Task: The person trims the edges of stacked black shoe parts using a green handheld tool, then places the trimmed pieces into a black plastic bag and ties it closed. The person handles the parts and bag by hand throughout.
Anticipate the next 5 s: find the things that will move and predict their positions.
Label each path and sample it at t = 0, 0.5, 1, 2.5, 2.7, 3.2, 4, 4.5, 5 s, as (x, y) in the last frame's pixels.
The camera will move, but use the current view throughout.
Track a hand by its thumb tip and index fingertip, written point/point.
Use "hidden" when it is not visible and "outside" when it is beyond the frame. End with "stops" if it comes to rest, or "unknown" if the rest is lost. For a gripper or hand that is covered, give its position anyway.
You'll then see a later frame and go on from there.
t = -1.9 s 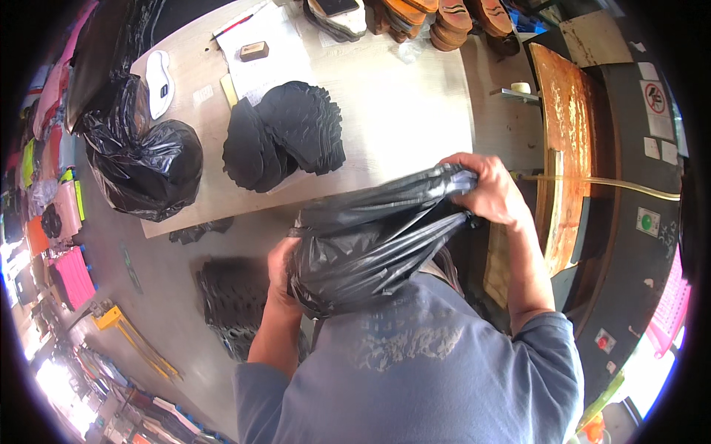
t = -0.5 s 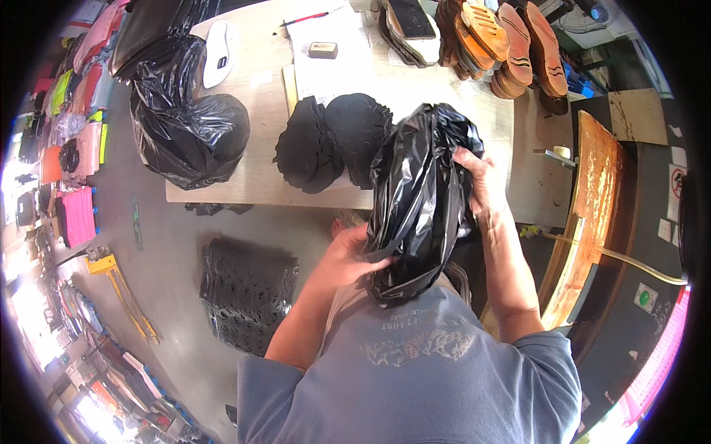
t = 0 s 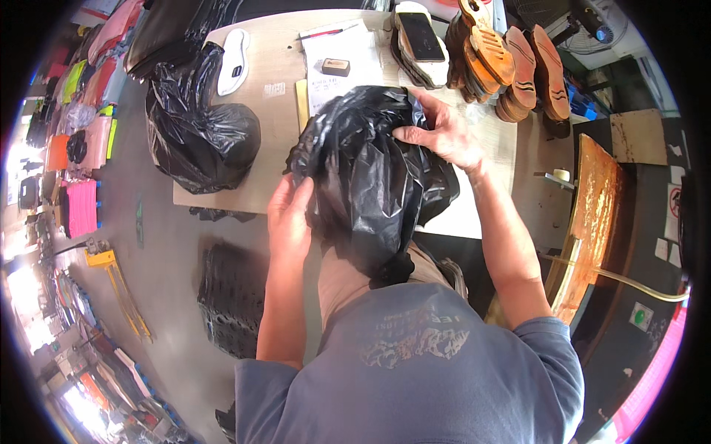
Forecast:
black plastic bag: (370, 175) (351, 158) (354, 164) (358, 159) (360, 158) (351, 160) (352, 162) (358, 162) (353, 159)
left hand: (307, 179)/(308, 165) (287, 146)/(292, 153) (285, 159)/(294, 164) (298, 183)/(304, 174) (295, 173)/(296, 164) (294, 162)/(296, 161) (284, 163)/(287, 163) (289, 154)/(294, 154) (314, 121)/(314, 123)
right hand: (396, 125)/(396, 90) (373, 99)/(384, 100) (403, 114)/(403, 114) (414, 193)/(412, 190) (420, 178)/(421, 173) (408, 174)/(411, 171) (420, 186)/(416, 192) (424, 177)/(421, 181) (422, 135)/(420, 139)

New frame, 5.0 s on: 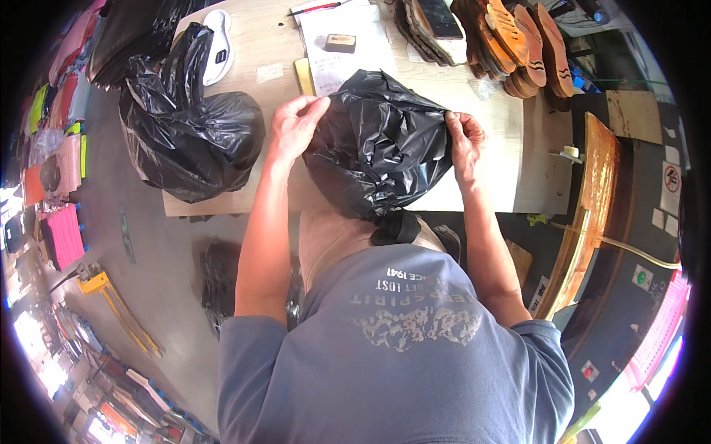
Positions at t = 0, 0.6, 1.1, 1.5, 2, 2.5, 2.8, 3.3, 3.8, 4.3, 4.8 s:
left hand: (328, 104)/(326, 107) (308, 105)/(310, 111) (351, 208)/(340, 214) (327, 205)/(310, 215) (312, 115)/(306, 101) (343, 85)/(344, 88) (349, 78)/(344, 71) (363, 84)/(360, 79) (352, 76)/(350, 74) (317, 114)/(318, 122) (300, 108)/(307, 115)
right hand: (446, 115)/(443, 119) (443, 122)/(441, 123) (425, 194)/(428, 196) (435, 181)/(439, 185) (444, 115)/(446, 106) (422, 96)/(419, 104) (429, 97)/(423, 109) (427, 105)/(424, 111) (436, 127)/(431, 138) (433, 129)/(427, 139) (452, 113)/(444, 129)

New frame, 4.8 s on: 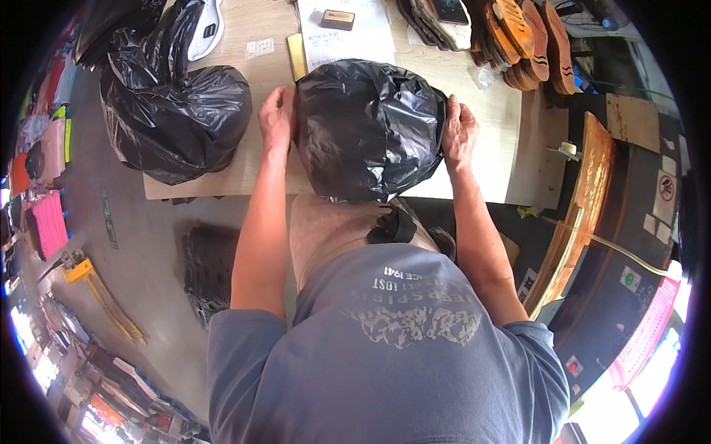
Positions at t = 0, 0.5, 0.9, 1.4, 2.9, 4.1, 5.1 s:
black plastic bag: (370, 131) (368, 130) (367, 129) (367, 127) (375, 135) (382, 123) (371, 128)
left hand: (290, 86)/(297, 93) (294, 101)/(300, 107) (289, 125)/(289, 126) (295, 132)/(292, 125) (311, 116)/(311, 116) (314, 145)/(307, 133) (300, 131)/(297, 123)
right hand: (450, 99)/(440, 115) (437, 107)/(428, 120) (429, 118)/(420, 130) (423, 120)/(417, 121) (435, 125)/(421, 120) (431, 138)/(414, 124) (445, 116)/(435, 120)

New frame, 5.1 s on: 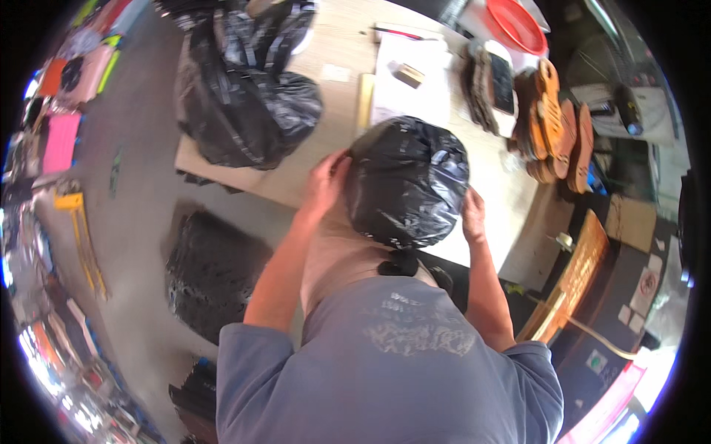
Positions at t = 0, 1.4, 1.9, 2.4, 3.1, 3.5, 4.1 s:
left hand: (347, 163)/(346, 155) (356, 162)/(355, 163) (354, 158)/(359, 165) (350, 162)/(355, 176) (360, 169)/(363, 167) (364, 150)/(380, 160) (365, 164)/(383, 165)
right hand: (470, 190)/(460, 190) (457, 180)/(452, 176) (446, 180)/(441, 180) (448, 188)/(443, 193) (454, 183)/(444, 182) (453, 184)/(441, 184) (457, 189)/(441, 188)

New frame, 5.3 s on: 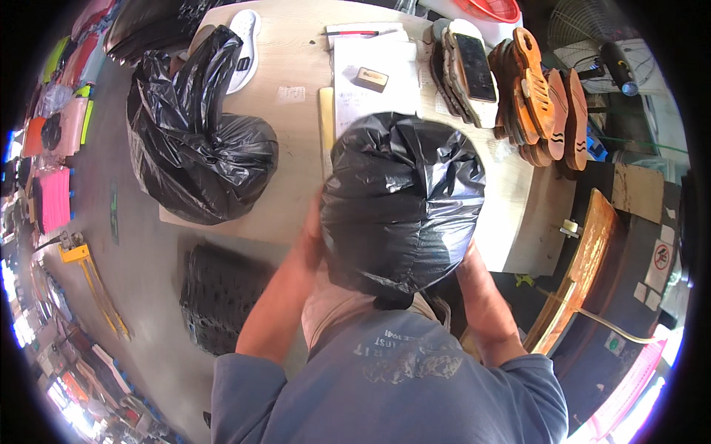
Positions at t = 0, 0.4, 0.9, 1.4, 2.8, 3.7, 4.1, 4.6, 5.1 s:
black plastic bag: (402, 205) (418, 165) (377, 198) (375, 196) (377, 194) (374, 192) (379, 182) (377, 190) (377, 187)
stacks of black shoe parts: hidden hidden (387, 190) (395, 193) (405, 198) hidden hidden hidden hidden
left hand: (329, 177)/(357, 176) (306, 47)/(331, 49) (355, 211)/(360, 195) (393, 195)/(399, 165) (402, 203)/(398, 172) (416, 199)/(402, 164) (424, 189)/(409, 154) (421, 184)/(407, 155) (423, 181)/(411, 147)
right hand: (447, 192)/(433, 193) (470, 172)/(464, 156) (413, 237)/(407, 231) (431, 176)/(445, 153) (395, 146)/(385, 127) (411, 142)/(390, 111) (407, 95)/(389, 82) (405, 154)/(390, 124) (397, 106)/(373, 92)

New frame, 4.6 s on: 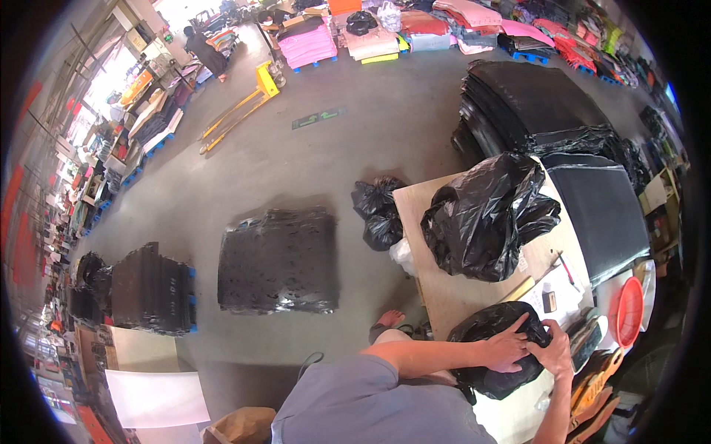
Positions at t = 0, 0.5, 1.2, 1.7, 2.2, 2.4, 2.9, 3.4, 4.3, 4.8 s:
black plastic bag: (498, 349) (501, 348) (504, 350) (508, 360) (512, 346) (510, 347) (505, 351) (532, 365) (527, 352) (512, 341)
left hand: (514, 370)/(525, 351) (516, 370)/(529, 350) (517, 369)/(522, 352) (513, 366)/(516, 353) (511, 359)/(533, 348) (505, 348)/(522, 343) (468, 354)/(463, 353) (529, 343)/(539, 346) (548, 360)/(549, 364) (549, 375)/(556, 371)
right hand: (534, 348)/(542, 329) (557, 325)/(559, 310) (550, 377)/(557, 365) (567, 392)/(571, 385) (516, 355)/(523, 351) (507, 347)/(523, 339) (506, 346)/(516, 340) (532, 387)/(540, 378) (541, 369)/(573, 344) (494, 365)/(530, 349)

